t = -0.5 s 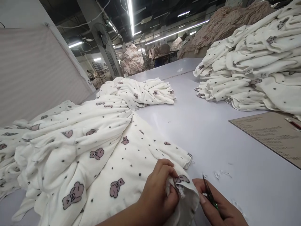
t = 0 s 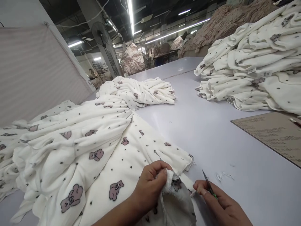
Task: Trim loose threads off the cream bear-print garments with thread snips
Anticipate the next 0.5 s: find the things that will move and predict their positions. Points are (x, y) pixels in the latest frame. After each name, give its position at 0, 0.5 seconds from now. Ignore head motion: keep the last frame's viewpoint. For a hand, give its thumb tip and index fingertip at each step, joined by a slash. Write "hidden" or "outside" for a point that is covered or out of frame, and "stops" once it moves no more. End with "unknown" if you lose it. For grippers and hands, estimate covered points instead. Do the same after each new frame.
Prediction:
left hand: (172, 169)/(173, 175) (187, 196)/(188, 193)

